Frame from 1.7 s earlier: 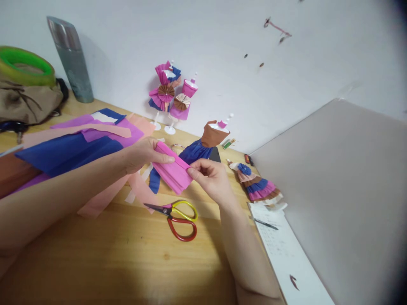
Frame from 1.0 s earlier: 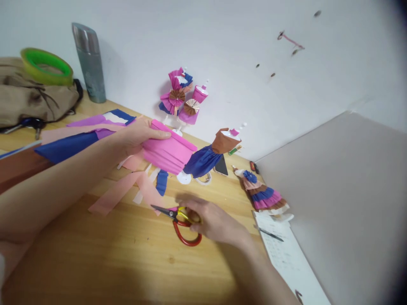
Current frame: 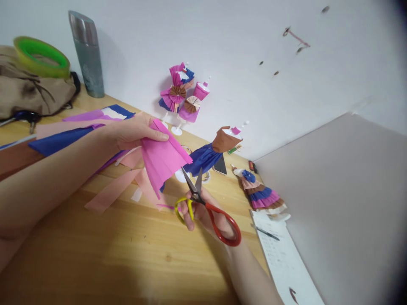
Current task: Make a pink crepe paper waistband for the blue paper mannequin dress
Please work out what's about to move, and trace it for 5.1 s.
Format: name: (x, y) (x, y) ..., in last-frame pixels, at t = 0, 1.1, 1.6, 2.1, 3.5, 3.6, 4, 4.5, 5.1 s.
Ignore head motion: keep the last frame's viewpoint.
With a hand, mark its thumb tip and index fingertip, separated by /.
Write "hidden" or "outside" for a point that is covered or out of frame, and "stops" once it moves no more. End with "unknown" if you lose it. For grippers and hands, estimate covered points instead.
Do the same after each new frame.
scissors with red and yellow handles: (201, 204) (205, 206) (203, 211) (202, 215) (199, 214) (199, 214) (199, 215) (195, 215) (198, 216)
pink crepe paper sheet: (163, 158) (165, 168) (165, 171) (164, 171) (167, 180) (167, 180) (167, 180) (166, 180) (170, 185)
left hand: (172, 140)/(170, 139) (177, 157)/(174, 155) (175, 159)/(173, 157) (174, 162)/(172, 162) (178, 171)/(173, 171) (178, 172)/(173, 171) (177, 173)/(174, 171) (177, 173)/(176, 171) (181, 176)/(176, 177)
right hand: (225, 215)/(191, 203) (217, 213)/(192, 204) (211, 220)/(189, 208) (204, 221)/(186, 212) (201, 217)/(186, 210) (201, 215)/(186, 210) (197, 217)/(186, 213) (199, 221)/(185, 214) (206, 218)/(186, 213)

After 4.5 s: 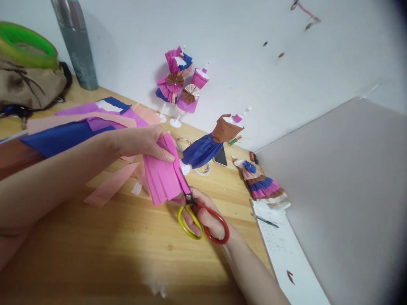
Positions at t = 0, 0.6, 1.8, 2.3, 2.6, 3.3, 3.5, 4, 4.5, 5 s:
scissors with red and yellow handles: (195, 206) (197, 207) (197, 209) (200, 206) (199, 206) (209, 198) (217, 191) (210, 188) (218, 194) (218, 204)
pink crepe paper sheet: (164, 172) (168, 177) (168, 178) (169, 179) (168, 179) (171, 181) (174, 183) (176, 190) (176, 180) (173, 173)
left hand: (175, 165)/(174, 163) (179, 168)/(174, 169) (180, 169)/(173, 169) (179, 169)/(175, 171) (181, 169)/(176, 172) (182, 170)/(178, 170) (184, 174)/(182, 174) (187, 185)/(183, 183) (182, 165)/(177, 166) (178, 159)/(172, 159)
right hand: (199, 212)/(184, 206) (206, 209)/(185, 204) (205, 212)/(186, 207) (205, 212)/(186, 204) (197, 215)/(189, 204) (193, 201)/(203, 192) (200, 189)/(206, 183) (189, 188)/(201, 181) (213, 197)/(206, 190) (217, 208)/(209, 202)

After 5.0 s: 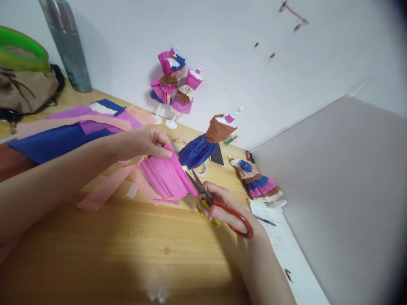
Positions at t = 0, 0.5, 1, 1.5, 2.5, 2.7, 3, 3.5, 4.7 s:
scissors with red and yellow handles: (212, 205) (210, 205) (209, 206) (207, 205) (206, 206) (205, 204) (203, 208) stops
pink crepe paper sheet: (167, 175) (166, 176) (165, 178) (166, 184) stops
left hand: (173, 161)/(166, 161) (173, 163)/(165, 162) (172, 164)/(166, 165) (175, 166)/(171, 169) (179, 165)/(167, 169) (177, 165)/(167, 169) (178, 167)/(167, 170) (178, 169)/(162, 170) (179, 169)/(165, 173)
right hand: (211, 210)/(204, 203) (204, 210)/(201, 205) (199, 212)/(202, 205) (202, 212)/(196, 205) (195, 210)/(197, 205) (199, 208)/(199, 205) (195, 216)/(195, 207) (198, 212)/(193, 205) (192, 215)/(195, 206)

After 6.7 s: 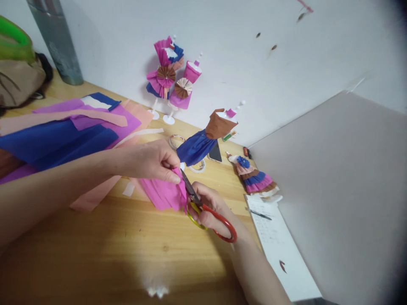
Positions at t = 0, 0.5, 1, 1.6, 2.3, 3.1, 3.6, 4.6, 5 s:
scissors with red and yellow handles: (201, 207) (201, 205) (200, 207) (173, 210) (172, 220) stops
pink crepe paper sheet: (165, 189) (165, 191) (163, 194) (160, 178) (155, 154) (157, 167) (110, 188) stops
narrow pink crepe paper strip: hidden hidden hidden hidden hidden (195, 150) (178, 165) (185, 162) (188, 163)
right hand: (197, 218)/(194, 207) (189, 215)/(196, 206) (193, 218)/(194, 207) (172, 218)/(171, 206) (187, 182)/(196, 162) (203, 160)/(206, 167) (192, 172)/(195, 177) (184, 177)/(190, 180) (191, 172)/(194, 171)

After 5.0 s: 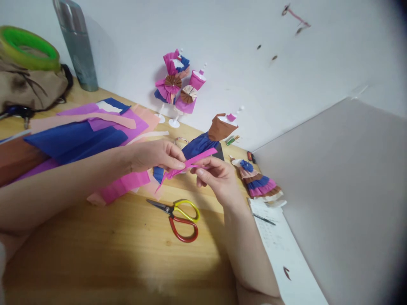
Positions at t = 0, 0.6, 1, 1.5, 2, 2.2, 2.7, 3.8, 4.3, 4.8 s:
scissors with red and yellow handles: (176, 214) (174, 214) (209, 197) (204, 161) (206, 164) (205, 164) (206, 165) (210, 179) stops
narrow pink crepe paper strip: (192, 161) (182, 132) (178, 133) (184, 141) (182, 150) (182, 146) (181, 145) (177, 132) stops
left hand: (187, 170)/(184, 173) (182, 145)/(180, 146) (183, 143)/(183, 145) (193, 152)/(187, 154) (193, 160)/(188, 161) (190, 157)/(188, 159) (194, 155)/(190, 157) (188, 138)/(187, 144) stops
right hand: (195, 168)/(197, 169) (187, 220)/(174, 210) (196, 213)/(199, 176) (187, 161)/(206, 143) (187, 169)/(203, 151) (187, 169)/(201, 152) (190, 167)/(202, 150) (192, 183)/(193, 157) (192, 183)/(193, 158) (192, 182)/(193, 164)

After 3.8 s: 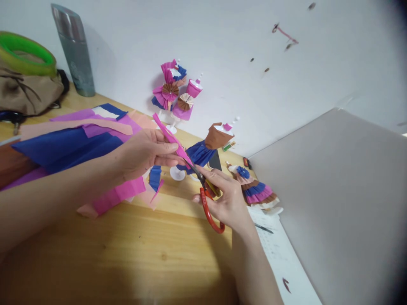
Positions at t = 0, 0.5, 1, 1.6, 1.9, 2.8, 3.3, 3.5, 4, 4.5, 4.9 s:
narrow pink crepe paper strip: (174, 141) (172, 140) (172, 141) (173, 143) (173, 143) (175, 149) (178, 146) (176, 151) (177, 150) stops
left hand: (184, 147)/(184, 154) (183, 146)/(182, 152) (184, 145)/(181, 151) (185, 149)/(181, 153) (182, 147)/(179, 150) (186, 153)/(185, 158) (187, 154)/(184, 155) (188, 154)/(184, 159) (186, 158)/(187, 163) (188, 158)/(189, 165) (189, 158)/(185, 164)
right hand: (189, 193)/(190, 166) (188, 194)/(190, 167) (188, 192)/(190, 173) (187, 193)/(190, 176) (186, 195)/(190, 176) (184, 190)/(189, 181) (185, 188)/(191, 185) (182, 192)/(188, 183) (182, 192)/(191, 184) (183, 192)/(194, 190) (183, 190)/(195, 191)

